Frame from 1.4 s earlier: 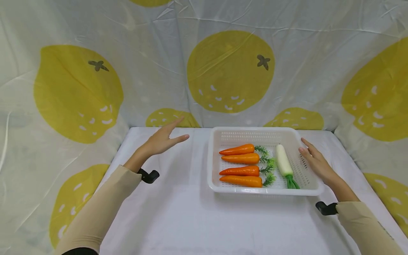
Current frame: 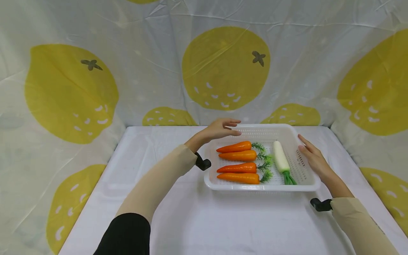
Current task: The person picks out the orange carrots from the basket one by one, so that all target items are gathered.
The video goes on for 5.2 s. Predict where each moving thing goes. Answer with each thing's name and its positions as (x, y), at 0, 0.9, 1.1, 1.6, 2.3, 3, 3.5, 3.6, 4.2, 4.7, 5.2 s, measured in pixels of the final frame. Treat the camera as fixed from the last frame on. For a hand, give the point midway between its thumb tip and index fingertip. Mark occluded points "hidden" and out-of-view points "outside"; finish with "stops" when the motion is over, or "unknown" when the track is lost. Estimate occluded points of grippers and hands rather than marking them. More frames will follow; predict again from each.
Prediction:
orange toy carrot: (238, 147) (238, 147) (238, 147) (238, 147) (238, 148) (244, 144) (239, 141) (235, 139) (201, 135) (179, 137) (172, 143)
left hand: (237, 128) (240, 138) (239, 140) (238, 144) (238, 147) (245, 143) (239, 139) (235, 138) (200, 133) (177, 136) (169, 142)

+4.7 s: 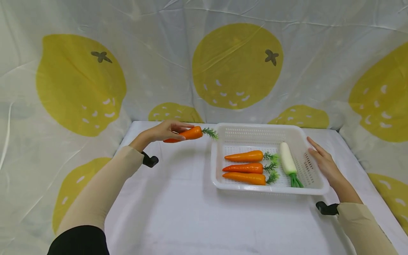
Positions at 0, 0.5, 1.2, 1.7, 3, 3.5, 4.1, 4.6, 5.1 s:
orange toy carrot: (188, 135) (179, 140) (182, 144) stops
left hand: (185, 133) (176, 139) (179, 143) (180, 145) (216, 128) (240, 132) (255, 141) (253, 149) (251, 155)

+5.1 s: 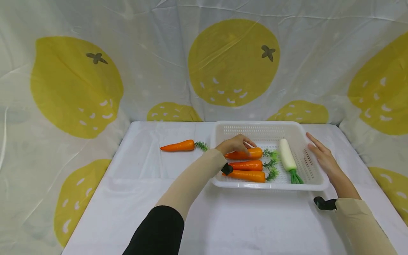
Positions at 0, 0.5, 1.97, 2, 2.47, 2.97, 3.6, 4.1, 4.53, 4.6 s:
orange toy carrot: (247, 154) (248, 154) (236, 150) (235, 150) (208, 151) (193, 153) (176, 154) (174, 158) stops
left hand: (250, 152) (251, 153) (239, 148) (237, 148) (211, 149) (194, 151) (175, 154) stops

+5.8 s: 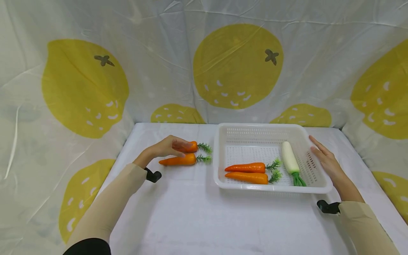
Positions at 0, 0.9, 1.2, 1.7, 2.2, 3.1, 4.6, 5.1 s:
reddish-orange toy carrot: (250, 168) (250, 168) (250, 168) (250, 168) (250, 168) (250, 167) (249, 150) (226, 149)
left hand: (184, 151) (225, 138) (240, 140) (254, 147) (256, 157) (253, 167) (252, 148) (229, 147)

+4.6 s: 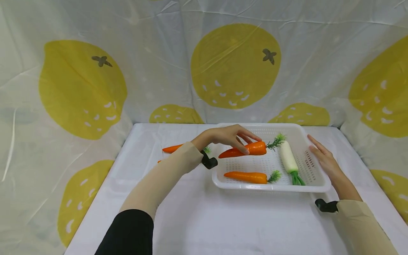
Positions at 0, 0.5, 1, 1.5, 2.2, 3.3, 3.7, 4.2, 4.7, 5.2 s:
reddish-orange toy carrot: (248, 149) (224, 149) (200, 153) (185, 161) (176, 169) (181, 175) (187, 175) stops
left hand: (251, 148) (228, 147) (202, 152) (187, 159) (179, 167) (183, 174) (182, 172) (190, 155) (217, 144) (245, 148)

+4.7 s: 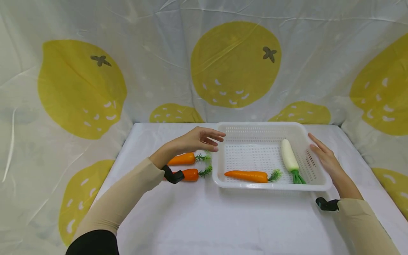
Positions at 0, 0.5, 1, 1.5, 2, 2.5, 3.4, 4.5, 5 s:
orange toy carrot: (251, 176) (251, 176) (251, 176) (251, 176) (251, 176) (251, 176) (257, 157) (214, 165) (190, 176)
left hand: (217, 144) (245, 148) (256, 157) (258, 170) (256, 177) (256, 177) (261, 157) (216, 164) (192, 176)

